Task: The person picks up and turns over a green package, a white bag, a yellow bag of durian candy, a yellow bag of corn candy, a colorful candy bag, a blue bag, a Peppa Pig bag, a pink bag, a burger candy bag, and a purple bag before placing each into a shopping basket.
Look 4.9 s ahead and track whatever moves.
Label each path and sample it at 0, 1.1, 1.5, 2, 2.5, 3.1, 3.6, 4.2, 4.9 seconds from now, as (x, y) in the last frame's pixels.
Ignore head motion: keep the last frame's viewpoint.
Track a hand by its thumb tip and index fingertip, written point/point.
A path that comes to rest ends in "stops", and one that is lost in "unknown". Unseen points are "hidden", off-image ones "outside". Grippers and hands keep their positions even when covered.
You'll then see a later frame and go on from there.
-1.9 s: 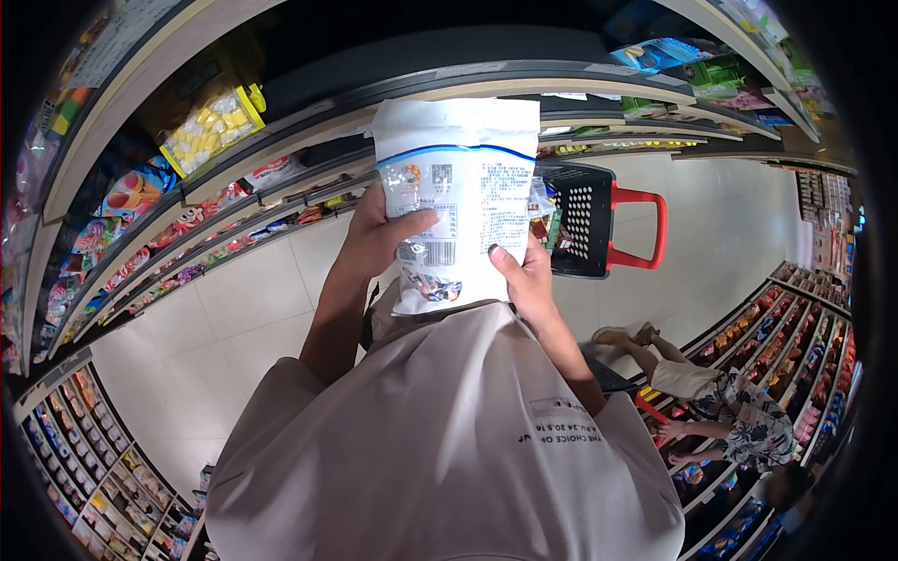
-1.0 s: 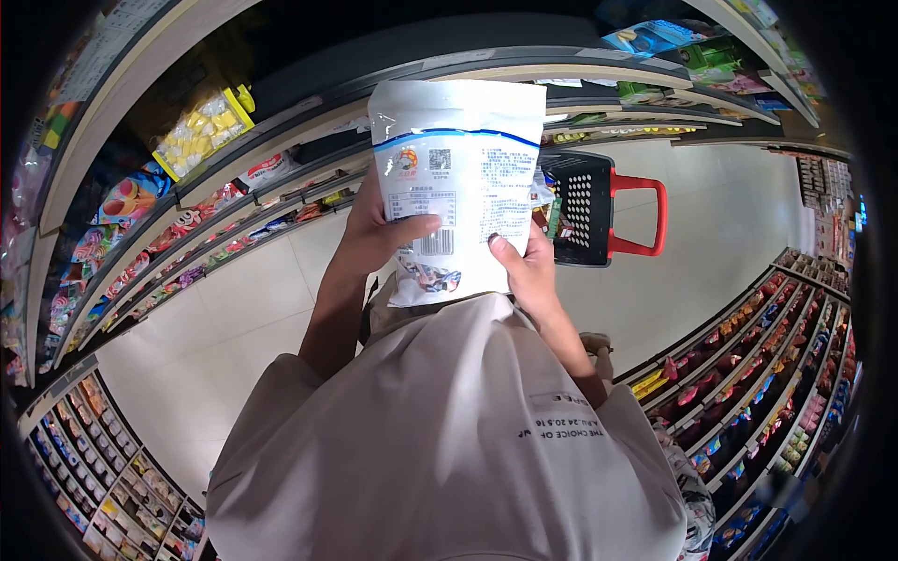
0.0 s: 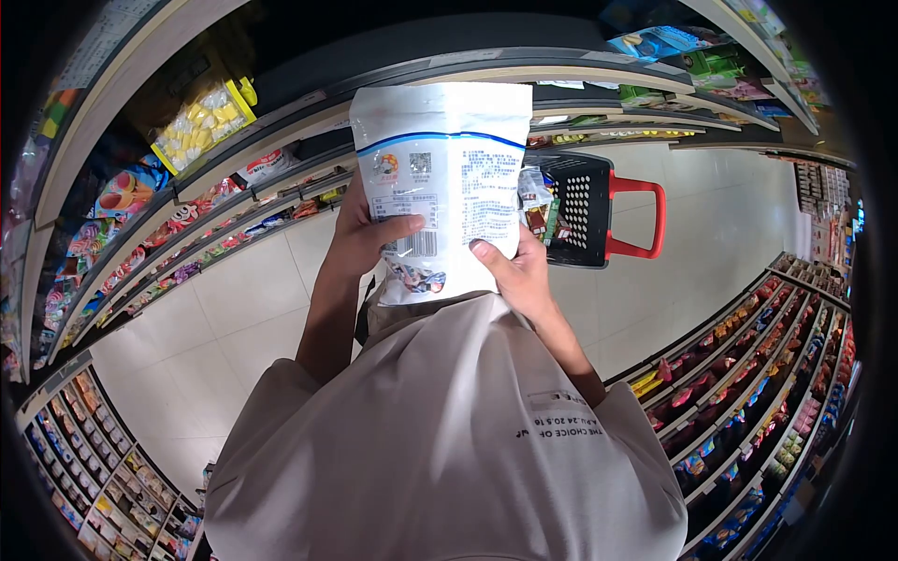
white candy bag with blue stripe: (442, 189) (524, 247) (539, 232) (518, 220) stops
white candy bag with blue stripe: (267, 167) (267, 167) (267, 167) (267, 167) (271, 162) (388, 211) (477, 206) (510, 225) (514, 225)
left hand: (418, 223)/(408, 163) (407, 199)/(404, 187) (407, 203)/(401, 186) (321, 186)/(279, 179) (274, 154)/(248, 149) (377, 221)/(387, 201) (400, 281)/(461, 223) (405, 302)/(457, 263) (447, 307)/(503, 256)
right hand: (477, 245)/(475, 220) (527, 249)/(527, 253) (541, 238)/(536, 237) (508, 258)/(509, 255) (501, 263)/(503, 259) (470, 205)/(449, 204) (520, 148)/(502, 139) (572, 142)/(541, 137) (561, 144)/(527, 134)

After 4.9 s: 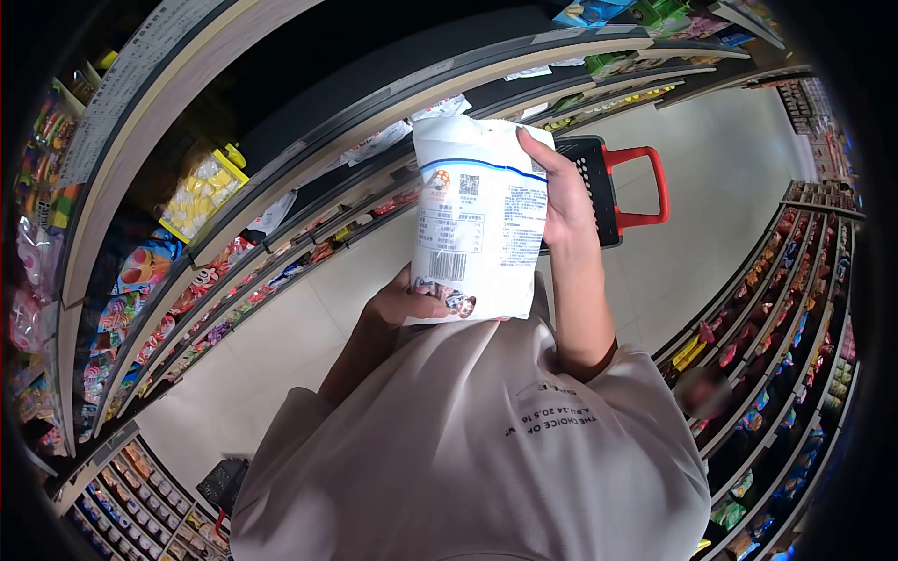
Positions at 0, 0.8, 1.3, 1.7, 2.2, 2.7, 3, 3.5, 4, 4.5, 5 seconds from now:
white candy bag with blue stripe: (480, 220) (513, 216) (560, 233) (557, 224) (563, 240) stops
yellow durian candy bag: (196, 185) (196, 185) (196, 185) (196, 185) (196, 185) (199, 189) (218, 181) (357, 187) (503, 220) (605, 222) (634, 226)
left hand: (451, 313)/(495, 254) (463, 266)/(457, 219) (710, 442)/(718, 447) (662, 462)/(677, 500) (286, 344)/(275, 361) (222, 293)/(216, 282) (192, 273)/(204, 250) (343, 248)/(342, 207) (512, 242)/(528, 231) (613, 251)/(624, 260) (643, 258)/(658, 278)
right hand: (524, 134)/(492, 132) (555, 181)/(551, 190) (555, 240)/(556, 245) (563, 242)/(559, 244) (370, 190)/(366, 185) (207, 170)/(222, 161) (252, 167)/(255, 164) (398, 239)/(400, 228) (593, 196)/(580, 170) (685, 226)/(674, 205) (704, 231)/(695, 213)

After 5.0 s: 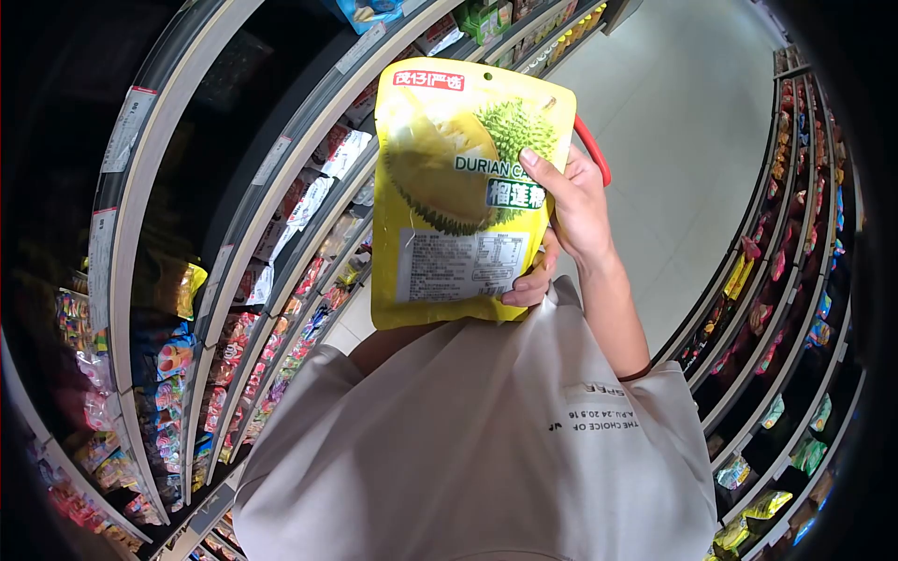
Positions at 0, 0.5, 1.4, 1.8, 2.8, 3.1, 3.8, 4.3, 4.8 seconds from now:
yellow durian candy bag: (469, 194) (467, 199) (444, 195) (503, 210) (430, 195) stops
yellow corn candy bag: (180, 286) (180, 286) (180, 286) (180, 286) (180, 286) (180, 286) (194, 313) (278, 251) (330, 223)
left hand: (499, 221)/(552, 230) (507, 229)/(569, 253) (451, 217)/(519, 238) (324, 252)/(338, 251) (249, 321)/(255, 319) (182, 326)/(177, 327) (169, 338)/(181, 301) (243, 264)/(288, 238) (300, 238)/(339, 211)

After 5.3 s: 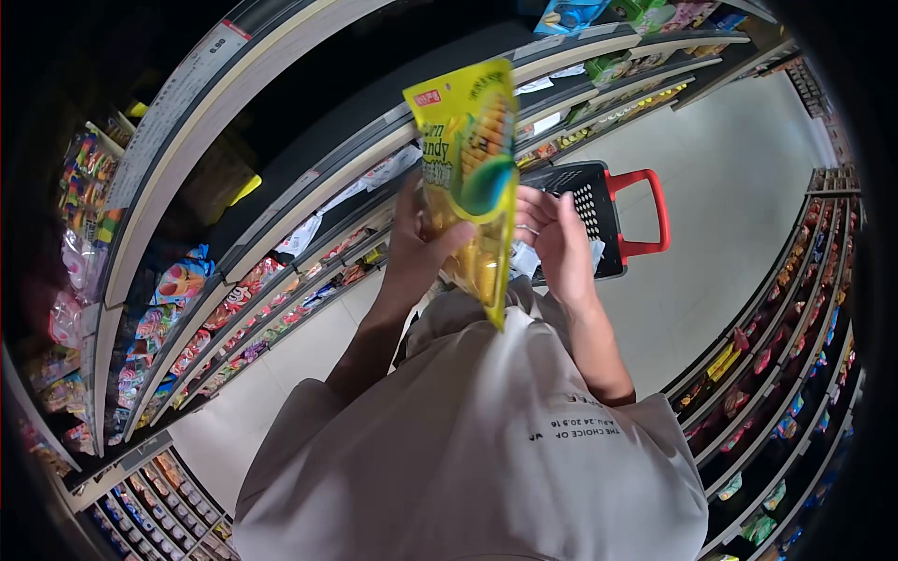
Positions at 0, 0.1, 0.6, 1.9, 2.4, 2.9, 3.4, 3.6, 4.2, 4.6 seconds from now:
yellow corn candy bag: (470, 182) (463, 193) (449, 189) (499, 174) (537, 174) (520, 195) (545, 240) (539, 227) hidden hidden
yellow durian candy bag: (224, 182) (224, 182) (224, 182) (224, 182) (224, 182) (224, 182) (224, 182) (224, 182) (228, 194) (225, 212)
left hand: (468, 225)/(436, 179) (464, 233)/(402, 178) (401, 237)/(405, 226) (461, 211)/(466, 199) (499, 211)/(503, 203) (483, 220)/(471, 203) (398, 263)/(386, 246) (350, 263)/(340, 246) (219, 201)/(205, 189) (220, 227)/(216, 215)
right hand: (561, 194)/(511, 195) (558, 199)/(505, 193) (510, 187)/(491, 179) (547, 190)/(540, 169) (579, 195)/(569, 174) (547, 204)/(540, 197) (545, 243)/(544, 239) (542, 228)/(536, 227) (514, 252)/(510, 251) (462, 208)/(455, 209)

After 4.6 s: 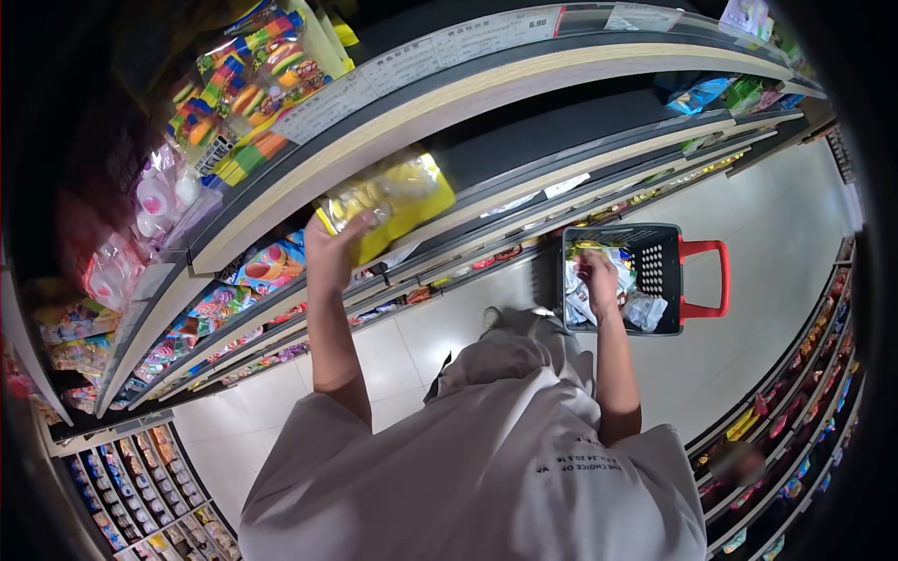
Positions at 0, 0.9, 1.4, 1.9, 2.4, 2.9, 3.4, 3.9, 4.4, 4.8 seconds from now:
yellow durian candy bag: (387, 201) (645, 251) (729, 247) (736, 239) (750, 253) (756, 246) (765, 246) (773, 250) (779, 257) (780, 258)
left hand: (370, 215)/(361, 201) (602, 288)/(601, 279) (701, 306)/(694, 276) (690, 277)/(689, 275) (695, 282)/(700, 279) (698, 275)/(703, 260) (704, 273)/(707, 260) (707, 273)/(710, 259) (714, 280)/(717, 267) (709, 284)/(712, 268)
right hand: (588, 254)/(580, 253) (671, 271)/(657, 264) (737, 264)/(725, 253) (741, 257)/(728, 251) (749, 263)/(736, 257) (750, 261)/(738, 252) (757, 263)/(744, 254) stops

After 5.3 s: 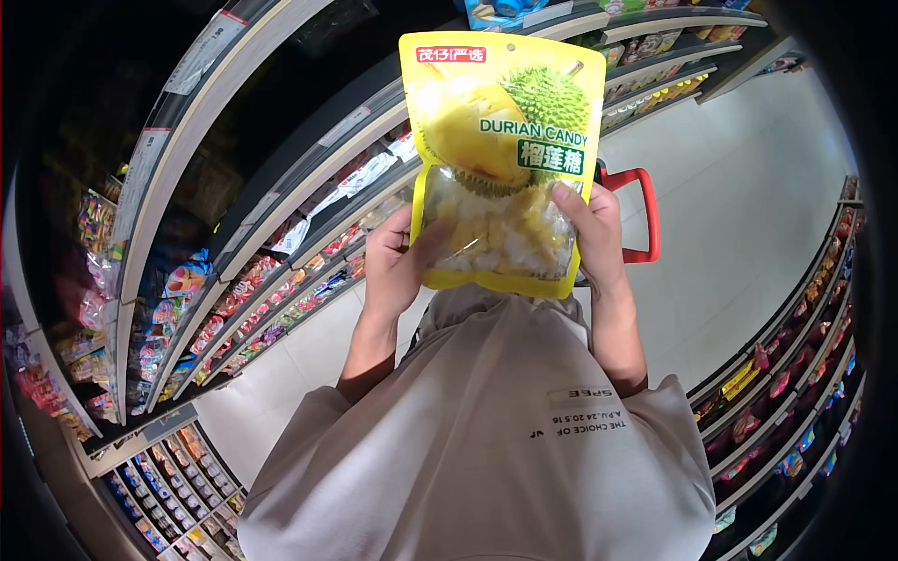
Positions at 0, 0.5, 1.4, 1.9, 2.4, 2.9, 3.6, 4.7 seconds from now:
yellow durian candy bag: (501, 165) (504, 149) (548, 234) (553, 213) (553, 213) hidden hidden hidden
colorful pastel candy bag: hidden hidden (346, 12) (345, 22) (373, 64) (431, 137) (571, 127) (498, 114)
left hand: (440, 228)/(447, 206) (447, 213)/(453, 198) (408, 188)/(412, 177) (313, 51)/(304, 46) (349, 118)/(349, 105) (428, 225)/(472, 204) (528, 255)/(494, 147) (493, 269)/(440, 150)
right hand: (556, 191)/(536, 182) (558, 185)/(541, 176) (544, 248)/(545, 254) (559, 266)/(553, 265) (559, 234)/(551, 232) (482, 157)/(460, 135) (619, 169)/(621, 137) (575, 134)/(545, 117)

